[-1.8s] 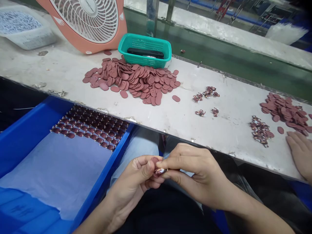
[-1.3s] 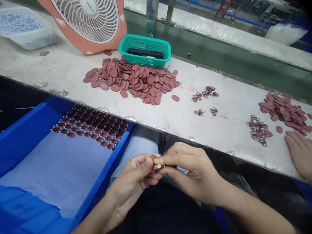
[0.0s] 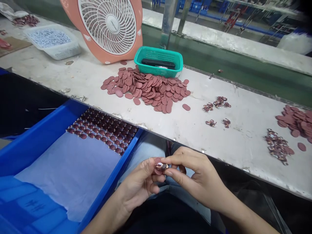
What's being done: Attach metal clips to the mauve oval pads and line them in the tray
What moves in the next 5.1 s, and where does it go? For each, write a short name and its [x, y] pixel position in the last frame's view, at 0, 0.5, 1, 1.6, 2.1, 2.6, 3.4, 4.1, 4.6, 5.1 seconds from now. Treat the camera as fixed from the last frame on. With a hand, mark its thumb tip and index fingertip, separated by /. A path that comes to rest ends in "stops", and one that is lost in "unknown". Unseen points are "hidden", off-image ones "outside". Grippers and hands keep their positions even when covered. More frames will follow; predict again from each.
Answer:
mauve oval pad: [159, 166] [154, 145] [114, 148] [80, 142] [86, 139] stops
small metal clip: [162, 166] [152, 153] [113, 153] [77, 144] [80, 140] hidden hidden hidden hidden hidden
clear glue bottle with needle tip: [205, 88] [205, 88] [205, 88] [205, 88] [205, 88] [208, 96] [214, 114] [207, 151] [202, 164] hidden
mauve oval pad: hidden hidden hidden hidden hidden hidden hidden [181, 152] [160, 155] [164, 160]
left hand: [157, 159]/[161, 168] [145, 154]/[145, 154] [114, 151]/[113, 151] [84, 141]/[81, 140] [83, 136]/[81, 138] [162, 109]/[162, 96] [166, 123]/[167, 111] [181, 153]/[179, 145] [160, 153]/[162, 148] [162, 159]/[167, 151]
right hand: [167, 170]/[159, 162] [161, 156]/[155, 151] [126, 165]/[117, 161] [169, 149]/[162, 145] [183, 136]/[179, 130] unknown

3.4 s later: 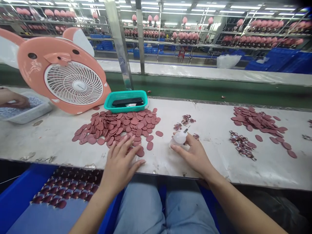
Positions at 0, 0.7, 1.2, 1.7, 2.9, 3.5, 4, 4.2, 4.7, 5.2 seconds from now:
clear glue bottle with needle tip: [178, 140] [176, 183] [180, 198] hidden [187, 226] [184, 223] [167, 159] [158, 147] stops
mauve oval pad: hidden [157, 192] [136, 205] [137, 213] [138, 214] [140, 215] [128, 205] [129, 204] [132, 201] [149, 217]
small metal clip: [184, 143] [184, 143] [184, 143] [184, 143] [184, 143] [184, 143] [184, 143] [184, 143] [179, 159] [167, 200]
left hand: [143, 159]/[142, 145] [157, 193]/[155, 183] [134, 204]/[139, 193] [130, 216]/[143, 197] [135, 215]/[144, 199] [136, 218]/[144, 201] [134, 199]/[131, 191] unknown
right hand: [172, 144]/[174, 140] [160, 195]/[166, 185] [178, 205]/[176, 184] unknown

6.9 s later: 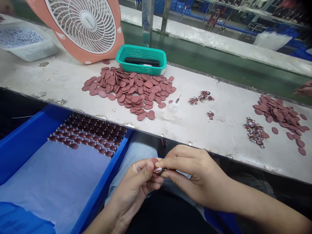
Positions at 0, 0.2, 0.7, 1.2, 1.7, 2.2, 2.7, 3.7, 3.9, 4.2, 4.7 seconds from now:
clear glue bottle with needle tip: [172, 110] [172, 110] [172, 110] [172, 110] [172, 110] [172, 110] [172, 110] [165, 144] [177, 147] [214, 159] [208, 184]
mauve oval pad: [156, 166] [154, 167] [147, 167] [141, 148] [101, 155] [72, 151] [73, 149] [78, 138] stops
small metal clip: [159, 170] [158, 170] [152, 168] [144, 156] [99, 156] [67, 154] hidden hidden hidden hidden hidden
mauve oval pad: hidden hidden hidden hidden hidden hidden hidden [149, 152] [138, 151] [139, 150] [146, 156]
left hand: [158, 163]/[161, 166] [157, 161]/[160, 164] [147, 161]/[154, 165] [128, 152]/[139, 149] [101, 152]/[101, 156] [76, 149]/[74, 150] unknown
right hand: [163, 172]/[155, 170] [163, 170]/[155, 170] [158, 176]/[151, 160] [148, 157]/[143, 153] [110, 162]/[108, 157] [155, 146]/[148, 143] [171, 124]/[180, 111] [155, 143]/[158, 138] [173, 152]/[175, 138] [201, 162]/[201, 143] [207, 201]/[189, 162]

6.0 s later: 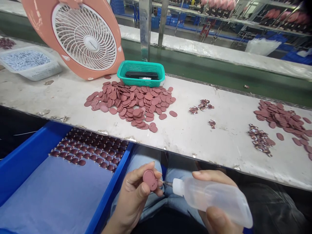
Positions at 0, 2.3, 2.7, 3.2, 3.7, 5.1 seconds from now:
clear glue bottle with needle tip: [214, 199] [175, 128] stops
mauve oval pad: [150, 180] hidden hidden hidden hidden [168, 198]
small metal clip: hidden hidden hidden [221, 149] [228, 167] [175, 205]
bunch of small metal clips: [202, 106] [202, 106] [194, 124] [203, 130] stops
right hand: [211, 208]/[193, 175] [189, 85]/[189, 82] [191, 127]/[187, 119] [221, 167]/[217, 149] [225, 172]/[219, 163] [179, 208]/[169, 208]

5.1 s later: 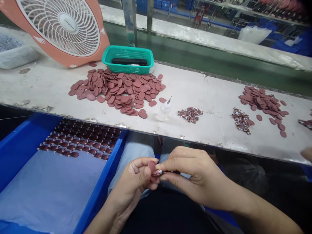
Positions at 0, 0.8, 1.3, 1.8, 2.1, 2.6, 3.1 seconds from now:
mauve oval pad: [153, 170] [154, 168] [149, 170] [137, 168] [127, 150] [87, 157] [74, 159]
small metal clip: [158, 173] [159, 170] [153, 171] [144, 170] [134, 156] [86, 160] [70, 162]
left hand: [155, 167]/[157, 163] [155, 164]/[156, 161] [147, 165]/[153, 164] [134, 165]/[145, 159] [120, 160]/[126, 151] [90, 156]/[91, 158] [77, 159]/[74, 160]
right hand: [162, 176]/[152, 175] [160, 173]/[156, 172] [156, 182]/[148, 166] [147, 173]/[140, 169] [138, 159]/[132, 155] [101, 169]/[98, 163] [127, 159]/[122, 159]

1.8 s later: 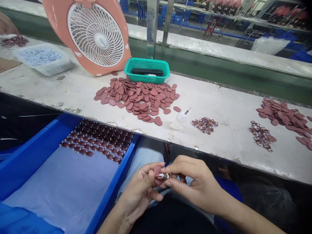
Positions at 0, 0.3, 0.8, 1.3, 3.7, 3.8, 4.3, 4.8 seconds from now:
clear glue bottle with needle tip: [179, 122] [179, 122] [179, 122] [179, 122] [215, 189] [208, 189] [206, 189] [208, 189]
mauve oval pad: [159, 174] [150, 155] [107, 157] [89, 157] [96, 150] stops
small metal clip: [163, 176] [153, 161] [105, 160] [85, 160] hidden hidden hidden hidden
left hand: [154, 170]/[162, 165] [141, 164]/[143, 156] [109, 156]/[109, 159] [92, 157]/[89, 158] [144, 166]/[149, 156] [146, 167]/[150, 157] [149, 167]/[153, 158] [148, 168]/[152, 158]
right hand: [167, 180]/[160, 175] [157, 165]/[152, 160] [121, 170]/[118, 165] [143, 164]/[138, 162] [216, 207]/[193, 167] [210, 209]/[190, 169] [198, 198]/[184, 170] [205, 193]/[188, 166]

